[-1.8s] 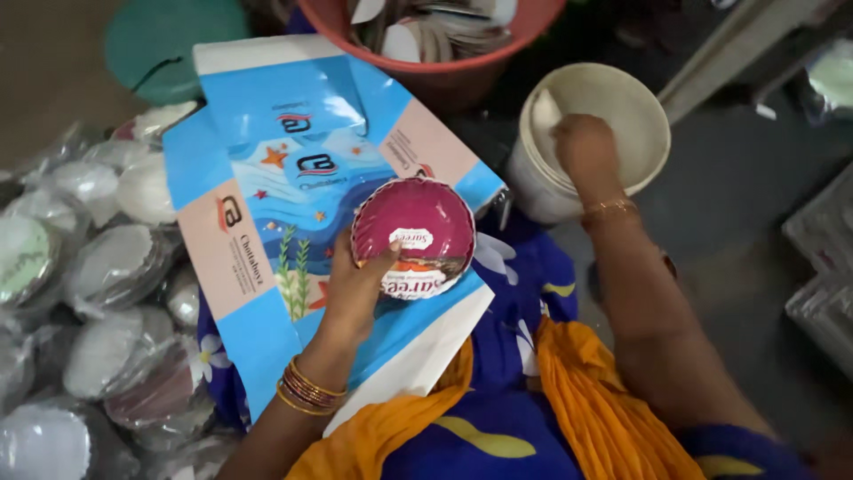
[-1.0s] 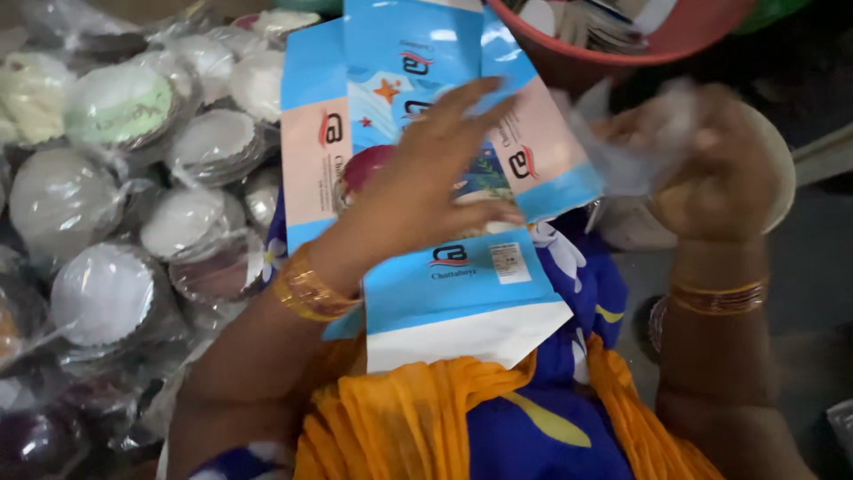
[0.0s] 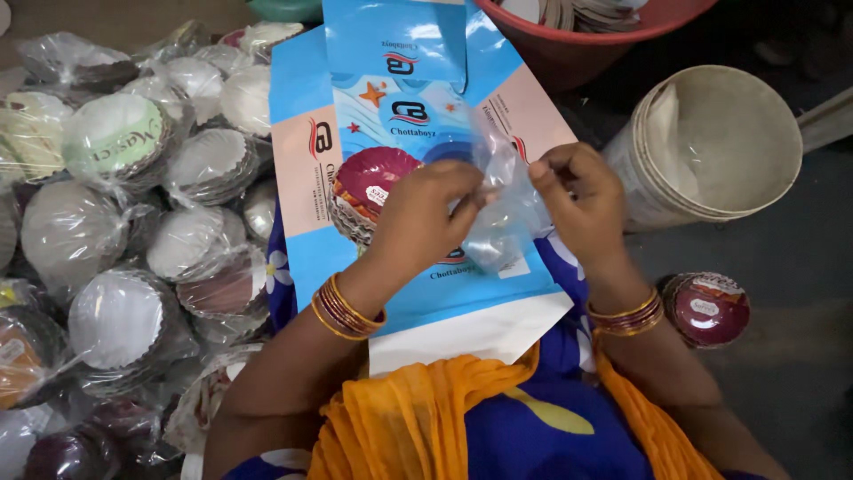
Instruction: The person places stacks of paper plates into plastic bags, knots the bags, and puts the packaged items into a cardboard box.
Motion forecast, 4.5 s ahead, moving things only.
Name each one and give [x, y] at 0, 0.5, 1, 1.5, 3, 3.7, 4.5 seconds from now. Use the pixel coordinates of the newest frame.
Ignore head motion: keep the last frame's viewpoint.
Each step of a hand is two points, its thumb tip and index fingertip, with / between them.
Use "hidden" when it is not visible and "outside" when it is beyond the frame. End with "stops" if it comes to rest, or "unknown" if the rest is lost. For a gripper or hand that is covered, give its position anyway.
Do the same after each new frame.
stack of maroon paper plates: [373, 192] [373, 192] [373, 192] [386, 203] [520, 162] [492, 154] [474, 218]
clear plastic bag: [500, 193] [504, 185] [480, 188] [378, 60] [500, 145] [499, 134] [479, 203]
left hand: [495, 196]/[481, 190] [457, 167]/[418, 187] [408, 181]/[415, 184] [296, 123]/[300, 41] [476, 205]/[532, 172] [455, 131]/[456, 121] [461, 136]/[464, 124]
right hand: [538, 165]/[541, 170] [562, 171]/[576, 173] [544, 196]/[527, 195] [415, 187]/[428, 175] [549, 148]/[537, 139] [590, 120]/[598, 107] [533, 195]/[539, 224]

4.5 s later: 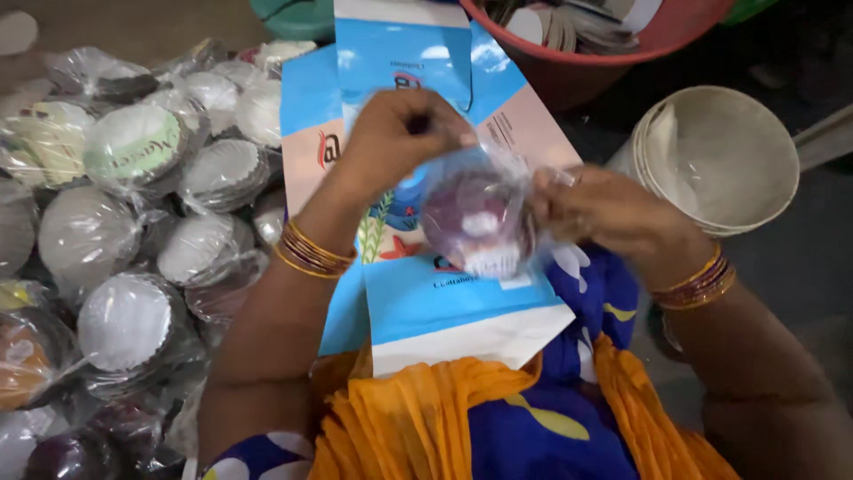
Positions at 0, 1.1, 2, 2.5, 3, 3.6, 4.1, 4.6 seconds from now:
stack of maroon paper plates: [477, 220] [512, 249] [511, 250] [518, 250] [532, 245] [520, 192] [491, 260] [493, 251]
clear plastic bag: [482, 207] [513, 243] [513, 246] [517, 249] [531, 242] [519, 187] [495, 250] [495, 245]
left hand: [465, 142]/[469, 130] [514, 236]/[517, 224] [520, 231]/[507, 203] [492, 240]/[508, 233] [510, 250]/[517, 241] [526, 244]/[532, 234] [511, 217]/[502, 188] [488, 215]/[505, 196]
right hand: [535, 200]/[541, 228] [532, 223]/[515, 245] [528, 235]/[526, 231] [529, 239]/[527, 240] [536, 200]/[528, 206] [526, 200]/[520, 207] [522, 221]/[515, 213] [519, 203]/[520, 196]

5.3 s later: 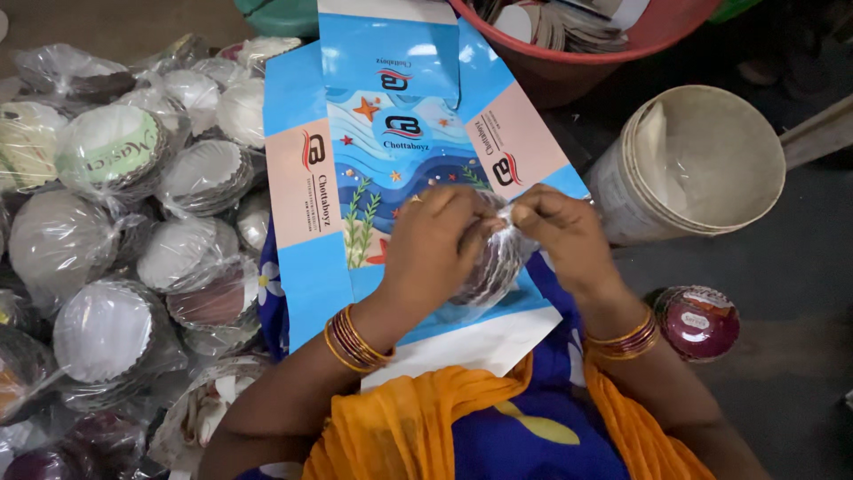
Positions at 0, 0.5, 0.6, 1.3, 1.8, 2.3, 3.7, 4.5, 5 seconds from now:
stack of maroon paper plates: [488, 260] [496, 260] [496, 257] [473, 245] hidden hidden [152, 294] stops
clear plastic bag: [492, 253] [500, 253] [499, 250] [479, 245] hidden hidden [128, 313] stops
clear plastic bag: hidden hidden hidden hidden hidden hidden [474, 183] [498, 189] [466, 209]
left hand: [493, 228]/[484, 216] [499, 243]/[501, 224] [504, 241]/[501, 222] [478, 282]/[470, 269] [209, 185]/[230, 180] [269, 190]/[270, 182] [535, 255]/[516, 236] [471, 285]/[456, 214] [438, 291]/[422, 223]
right hand: [518, 214]/[512, 216] [534, 214]/[517, 224] [528, 221]/[509, 234] [516, 210]/[514, 209] [776, 228]/[777, 236] [751, 224]/[766, 231] [541, 232]/[538, 221] [531, 222]/[521, 226] [503, 252]/[494, 249]

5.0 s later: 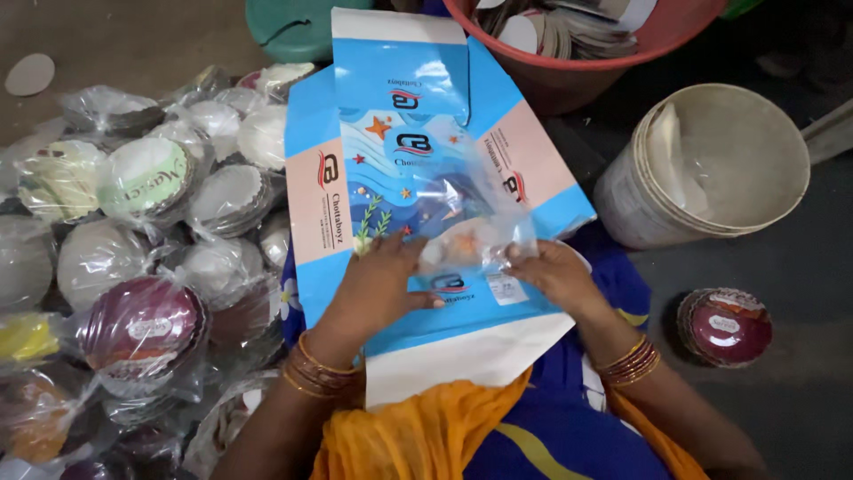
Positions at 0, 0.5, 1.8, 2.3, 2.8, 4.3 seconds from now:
stack of maroon paper plates: [724, 327] [724, 327] [724, 327] [714, 321] [756, 333] hidden
clear plastic bag: [473, 220] [508, 232] [505, 229] [514, 224] [505, 213] [540, 180]
left hand: [445, 303]/[429, 236] [517, 290]/[506, 275] [436, 257]/[458, 204] [445, 269]/[465, 216] [430, 247]/[454, 183] [497, 244]/[502, 238]
right hand: [513, 262]/[504, 259] [519, 276]/[518, 261] [785, 252]/[792, 265] [737, 327]/[750, 327] [790, 317]/[785, 296] [514, 191]/[458, 214]

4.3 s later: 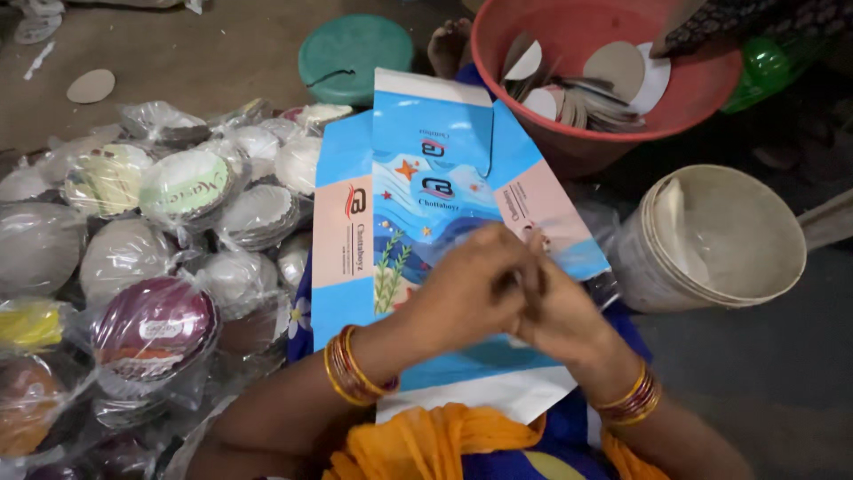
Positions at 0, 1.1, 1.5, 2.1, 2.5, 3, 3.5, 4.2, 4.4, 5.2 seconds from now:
stack of maroon paper plates: hidden [503, 272] [537, 249] [515, 259] [524, 309] [525, 303] [524, 307] [541, 289] [516, 288] [499, 263]
clear plastic bag: [566, 233] [511, 256] [546, 234] [520, 248] [524, 293] [513, 291] [515, 296] [537, 277] [515, 278] [497, 253]
left hand: [526, 287]/[531, 282] [514, 202]/[485, 176] [522, 307]/[535, 295] [541, 306]/[526, 279] [530, 304]/[526, 279] [523, 292]/[524, 275] [509, 306]/[513, 303] [502, 318]/[515, 319] [484, 276]/[496, 269] [523, 302]/[515, 293]
right hand: [539, 241]/[485, 257] [584, 270]/[612, 299] [596, 226]/[561, 227] [534, 307]/[552, 296] [538, 288]/[531, 299] [554, 274]/[539, 295] [537, 302]/[532, 303] [574, 245]/[576, 248] [571, 277]/[564, 280] [531, 290]/[529, 303]

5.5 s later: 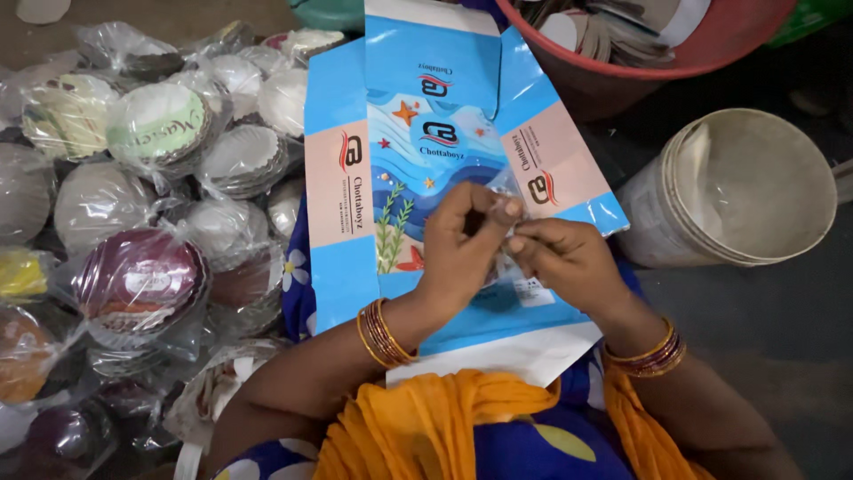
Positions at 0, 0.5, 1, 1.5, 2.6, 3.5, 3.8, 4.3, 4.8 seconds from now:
stack of maroon paper plates: [498, 240] [499, 269] [494, 269] [496, 252] [486, 248] [25, 197] stops
clear plastic bag: [501, 233] [503, 260] [496, 263] [501, 248] [491, 248] [27, 199] stops
left hand: [510, 209]/[494, 224] [521, 230]/[509, 200] [509, 237]/[511, 216] [520, 232]/[517, 214] [484, 282]/[478, 270] [314, 269]/[318, 221] [471, 371]/[506, 325] [482, 341]/[503, 291] outside
right hand: [518, 243]/[510, 249] [529, 221]/[526, 225] [531, 227]/[524, 216] [541, 230]/[530, 232] [536, 240]/[536, 232] [500, 300]/[488, 274] [506, 290]/[496, 265] [499, 299]/[487, 271] [508, 295]/[498, 266]

